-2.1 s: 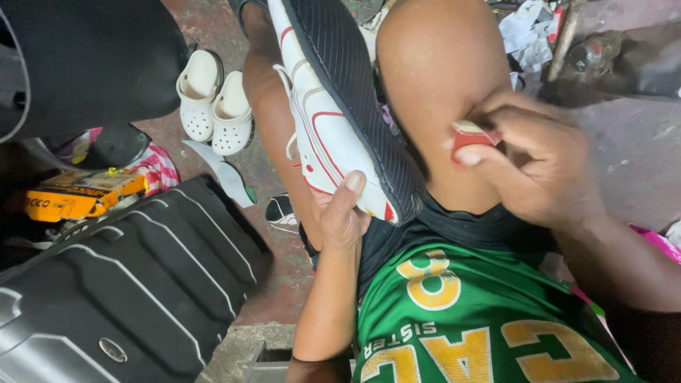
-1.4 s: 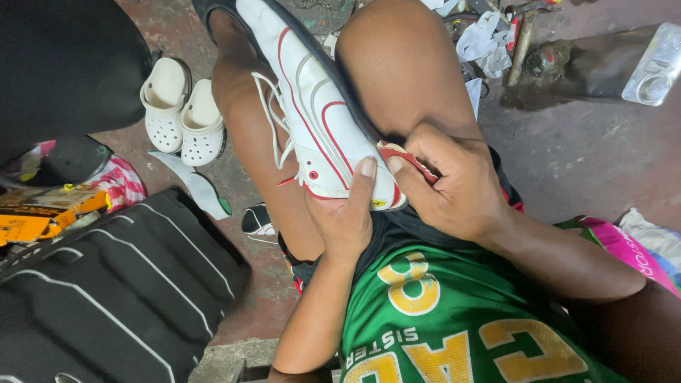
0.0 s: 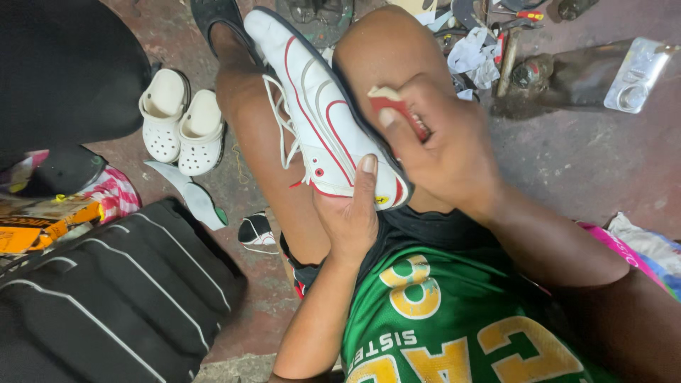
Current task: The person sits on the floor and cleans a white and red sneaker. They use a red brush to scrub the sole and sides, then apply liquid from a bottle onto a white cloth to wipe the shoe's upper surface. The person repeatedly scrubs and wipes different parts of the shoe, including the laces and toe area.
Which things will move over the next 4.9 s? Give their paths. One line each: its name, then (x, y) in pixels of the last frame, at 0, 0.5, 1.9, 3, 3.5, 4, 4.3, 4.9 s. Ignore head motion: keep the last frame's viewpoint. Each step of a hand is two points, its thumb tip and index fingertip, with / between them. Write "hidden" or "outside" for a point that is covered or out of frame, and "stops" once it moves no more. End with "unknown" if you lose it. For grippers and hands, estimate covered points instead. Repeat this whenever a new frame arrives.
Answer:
white and red sneaker: (319, 115) (314, 111) (317, 112) (294, 112) (313, 120) (347, 120) (357, 117) (346, 103)
red folded scrubbing pad: (398, 111) (401, 155) (404, 155) (415, 199) hidden hidden hidden (427, 182)
left hand: (369, 159)/(348, 130) (368, 159)/(351, 135) (364, 164)/(345, 136) (272, 187)/(263, 121) (298, 186)/(290, 125) (322, 189)/(321, 136) (325, 177)/(327, 127) (294, 175)/(307, 99)
right hand: (387, 118)/(395, 107) (384, 150)/(398, 149) (387, 154)/(391, 140) (380, 178)/(356, 159) (367, 214)/(321, 206) (377, 225)/(348, 213) (374, 213)/(362, 195) (386, 184)/(389, 157)

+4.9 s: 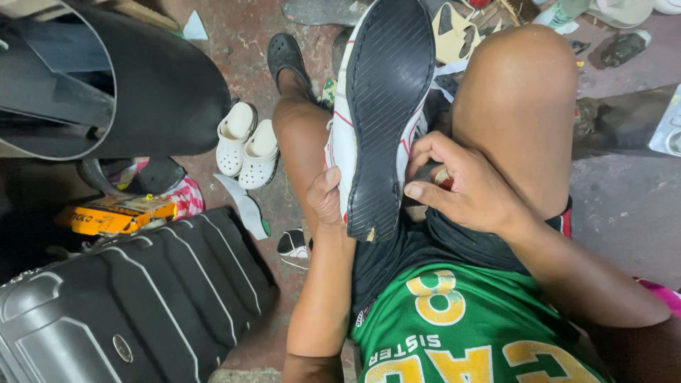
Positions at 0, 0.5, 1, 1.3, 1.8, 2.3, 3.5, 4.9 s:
white and red sneaker: (381, 119) (368, 110) (371, 116) (369, 119) (335, 96) (317, 75) (403, 110) (441, 44)
red folded scrubbing pad: (444, 179) (432, 172) (434, 173) (433, 176) (590, 173) (548, 170) (555, 159) (555, 159)
white cloth strip: (447, 72) (447, 72) (447, 72) (447, 72) (447, 72) (447, 72) (577, 47) (527, 27)
left hand: (333, 172)/(349, 117) (330, 175)/(360, 125) (337, 175)/(360, 121) (339, 181)/(357, 122) (295, 139)/(306, 98) (288, 120)/(292, 95) (402, 127)/(398, 123) (490, 87)/(489, 84)
right hand: (411, 188)/(415, 165) (400, 188)/(402, 146) (402, 188)/(403, 150) (402, 188)/(402, 152) (643, 98)/(590, 96) (554, 162)/(554, 163) (518, 150)/(524, 153) (494, 87)/(494, 85)

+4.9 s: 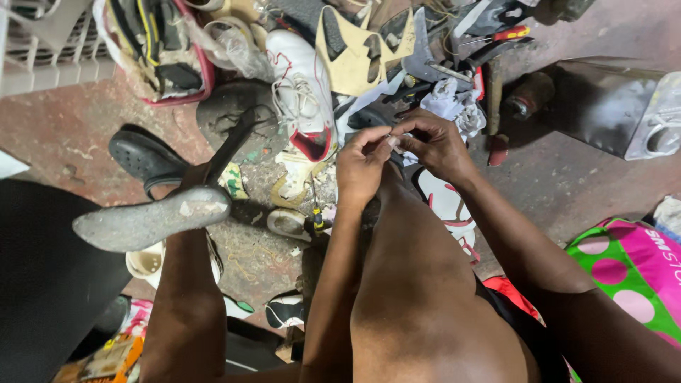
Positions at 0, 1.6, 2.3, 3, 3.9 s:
white cloth strip: (398, 143) (495, 71) (467, 63) (443, 85) (431, 86)
clear bottle with green label: hidden hidden (424, 119) (405, 123) (399, 130)
left hand: (390, 141)/(387, 132) (399, 132)/(390, 120) (413, 140)/(418, 92) (407, 147)/(390, 102) (397, 161)/(379, 121)

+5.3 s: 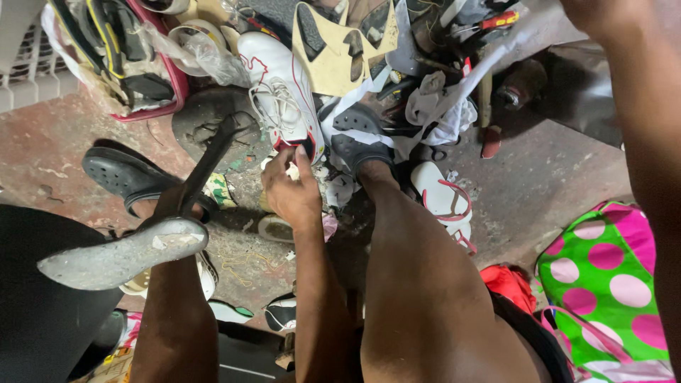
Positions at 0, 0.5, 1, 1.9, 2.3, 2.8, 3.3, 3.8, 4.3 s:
white and red sneaker: (281, 94) (268, 86) (267, 101) outside outside outside outside outside outside
white cloth strip: hidden hidden (475, 67) outside outside outside outside outside outside
left hand: (300, 149)/(291, 151) (315, 124)/(294, 129) (282, 132)/(278, 124) outside outside outside outside outside outside

